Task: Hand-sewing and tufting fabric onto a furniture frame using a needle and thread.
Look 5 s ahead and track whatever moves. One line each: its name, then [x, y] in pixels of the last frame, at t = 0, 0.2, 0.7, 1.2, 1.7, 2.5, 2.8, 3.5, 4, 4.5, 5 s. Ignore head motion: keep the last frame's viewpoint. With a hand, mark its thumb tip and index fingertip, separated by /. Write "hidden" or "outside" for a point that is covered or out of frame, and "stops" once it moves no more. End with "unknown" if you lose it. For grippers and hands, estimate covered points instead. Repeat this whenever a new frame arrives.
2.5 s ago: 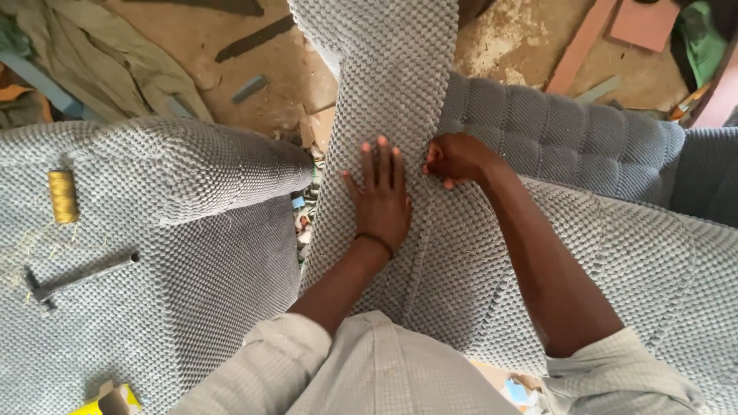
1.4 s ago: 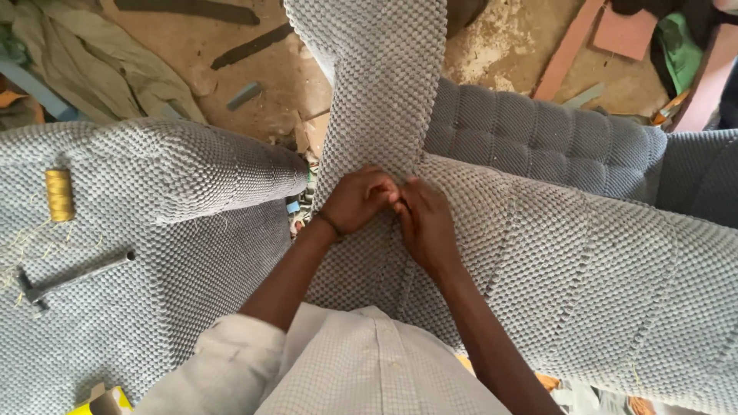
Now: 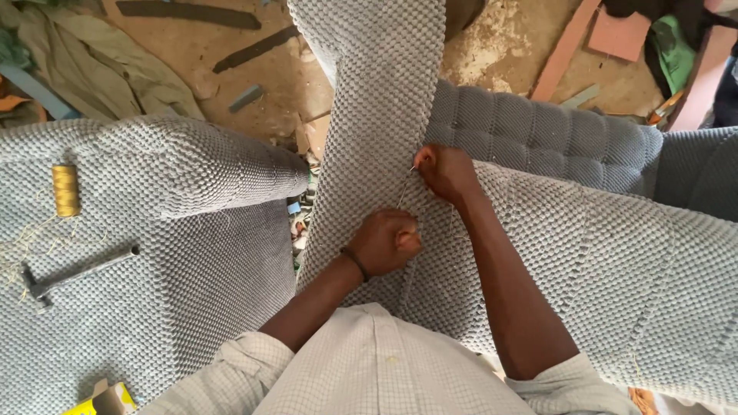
curved needle with thread: [413, 168] [411, 172] [408, 178] [405, 182] [422, 202] [415, 180] [410, 181] [402, 184] [398, 182] [367, 235] [610, 176]
left hand: [419, 239]/[398, 246] [431, 236]/[421, 234] [399, 208]/[394, 192] [401, 191]/[397, 189] [428, 220]/[433, 204] [419, 235]/[420, 246] [422, 241]/[420, 253] [461, 282]/[459, 265] [391, 231]/[384, 201] [373, 240]/[373, 233] [413, 217]/[395, 230]
right hand: [416, 166]/[419, 166] [411, 172]/[417, 171] [413, 180]/[409, 167] [408, 167]/[411, 148] [447, 212]/[438, 213] [418, 177]/[427, 162] [414, 168]/[420, 161] [408, 186]/[411, 186] [407, 177]/[412, 171] [371, 244]/[373, 242] [646, 185]/[620, 182]

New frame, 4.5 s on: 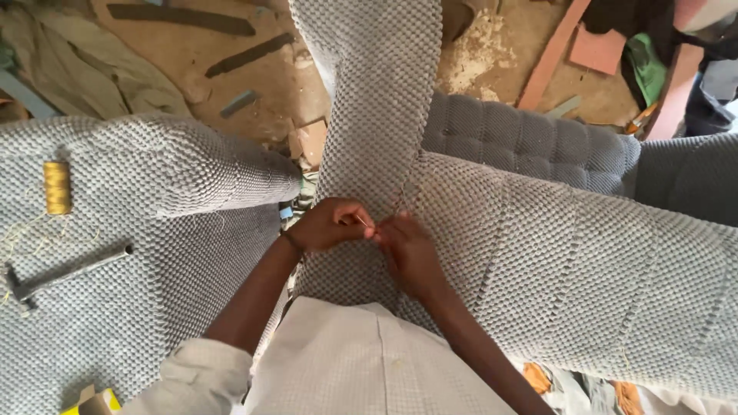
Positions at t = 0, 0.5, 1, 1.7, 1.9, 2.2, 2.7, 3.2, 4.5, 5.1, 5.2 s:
curved needle with thread: [371, 227] [606, 164] [405, 181] [406, 179] [408, 179] [402, 190] [395, 199] [408, 176] [552, 224] hidden hidden
left hand: [377, 232]/[377, 225] [417, 208]/[399, 221] [397, 245]/[391, 248] [408, 253]/[413, 250] [407, 253]/[410, 252] [423, 267]/[416, 265] [387, 228]/[381, 213] [390, 226]/[383, 209] [432, 226]/[399, 234] [427, 235]/[407, 244] [420, 225]/[408, 234]
right hand: [375, 235]/[377, 234] [640, 171]/[615, 170] [408, 179]/[415, 179] [411, 177]/[414, 176] [410, 179]/[414, 178] [403, 184]/[410, 183] [401, 196]/[405, 188] [411, 174]/[422, 171] [574, 228]/[557, 227] outside outside

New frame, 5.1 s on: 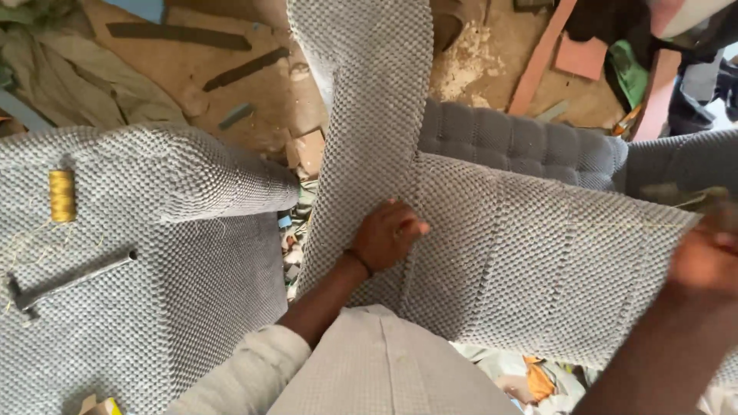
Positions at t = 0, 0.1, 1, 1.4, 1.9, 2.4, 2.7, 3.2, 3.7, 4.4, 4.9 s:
curved needle with thread: hidden hidden [403, 184] [402, 192] [397, 207] [390, 208] [396, 215] [387, 229] [571, 151] [402, 198] [395, 206]
left hand: [427, 226]/[408, 236] [420, 217]/[409, 227] [428, 248]/[405, 251] [428, 248]/[408, 253] [444, 316]/[446, 262] [391, 233]/[387, 209] [398, 227]/[395, 218] [388, 230]/[385, 229] [410, 218]/[393, 236] [379, 250]/[366, 257] [380, 243]/[373, 250]
right hand: outside/[725, 232] outside/[725, 206] [405, 190]/[410, 177] [404, 193]/[409, 191] [401, 175]/[407, 174] [406, 167]/[419, 156] [403, 223]/[393, 208] [386, 238]/[386, 237] [575, 161]/[561, 168] [404, 193]/[407, 196] [395, 203]/[400, 202]

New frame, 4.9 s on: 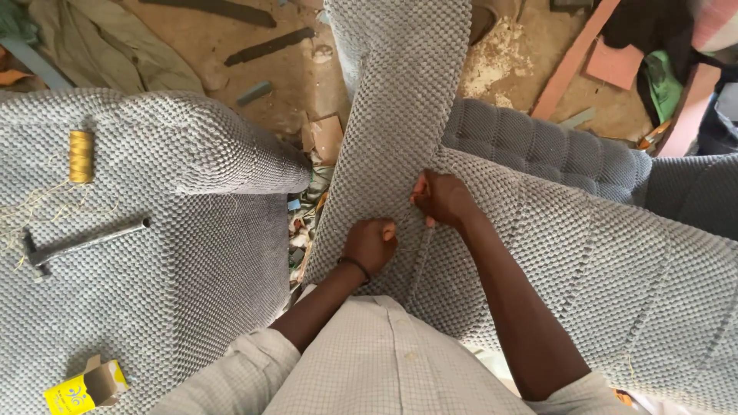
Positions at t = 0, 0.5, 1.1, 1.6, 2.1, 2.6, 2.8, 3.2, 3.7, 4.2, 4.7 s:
curved needle with thread: [412, 201] [406, 205] [407, 198] [367, 224] [570, 232] [549, 276] [478, 249] [413, 206] [413, 222] [410, 227] [407, 212]
left hand: [391, 236]/[384, 243] [424, 272]/[416, 266] [400, 230]/[398, 215] [372, 228]/[375, 230] [449, 281]/[419, 288] [431, 271]/[416, 290] [431, 266]/[421, 279] [420, 253]/[409, 264] [433, 261]/[416, 270] [455, 262]/[439, 271] [410, 265]/[398, 244]
right hand: [412, 198]/[417, 197] [415, 198]/[411, 198] [415, 187]/[414, 190] [378, 234]/[379, 232] [588, 239]/[568, 243] [560, 278]/[552, 277] [481, 244]/[484, 244] [415, 206]/[423, 203] [414, 218]/[418, 213] [407, 223]/[413, 215] [408, 205]/[417, 198]

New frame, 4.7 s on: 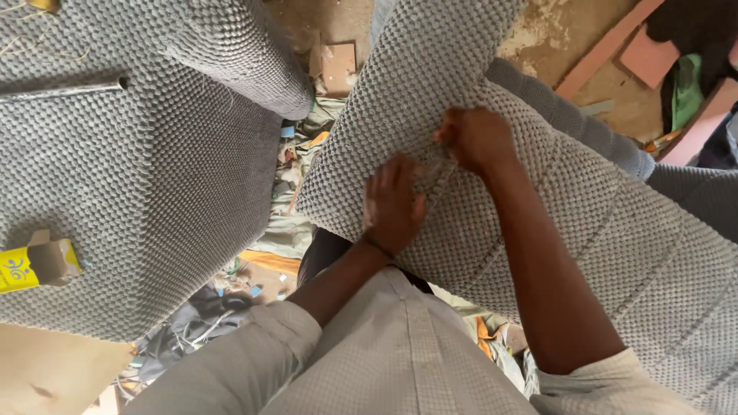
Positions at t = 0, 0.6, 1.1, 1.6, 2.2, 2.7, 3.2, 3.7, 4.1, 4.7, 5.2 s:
curved needle with thread: [436, 141] [418, 169] [424, 173] [551, 143] [435, 151] [433, 147] [430, 147] [425, 150] [418, 146] [419, 177] [408, 179]
left hand: [429, 198]/[421, 172] [421, 169]/[419, 164] [415, 177]/[409, 173] [487, 191]/[470, 195] [405, 193]/[389, 200] [404, 197]/[391, 204] [409, 200]/[397, 205] [421, 205]/[404, 213] [400, 187]/[403, 179] [416, 236]/[413, 237] [395, 177]/[396, 170]
right hand: [441, 132]/[451, 127] [433, 184]/[442, 167] [474, 157]/[496, 140] [570, 151]/[553, 160] [444, 145]/[444, 149] [438, 143]/[437, 148] [431, 147]/[437, 144] [436, 158]/[435, 151] [426, 140]/[434, 144] [433, 202]/[433, 186] [415, 179]/[425, 183]

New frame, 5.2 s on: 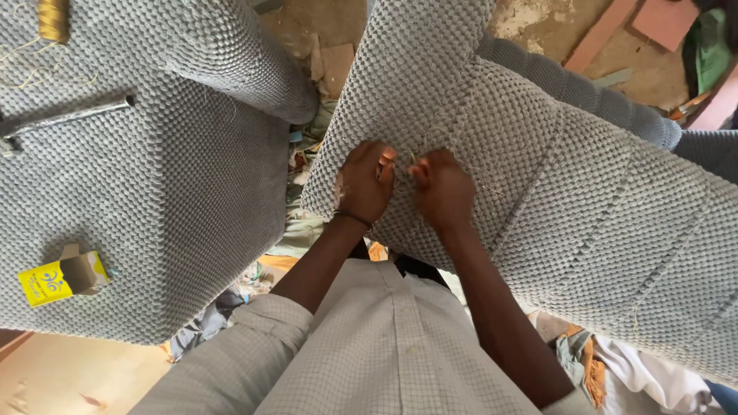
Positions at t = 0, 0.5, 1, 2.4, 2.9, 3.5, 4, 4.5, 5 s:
curved needle with thread: [406, 164] [407, 170] [539, 148] [428, 155] [426, 160] [423, 163] [416, 161] [411, 158] [384, 191]
left hand: [393, 163]/[393, 156] [404, 171]/[396, 176] [467, 204]/[451, 202] [414, 188]/[404, 195] [452, 214]/[442, 223] [474, 245]/[468, 222] [403, 197]/[397, 170] [419, 204]/[405, 173] [381, 197]/[381, 193]
right hand: [414, 164]/[425, 168] [418, 177]/[419, 157] [564, 157]/[552, 167] [430, 150]/[439, 150] [426, 152]/[429, 152] [425, 155]/[434, 151] [431, 146]/[439, 147] [415, 143]/[428, 139] [390, 194]/[389, 187]

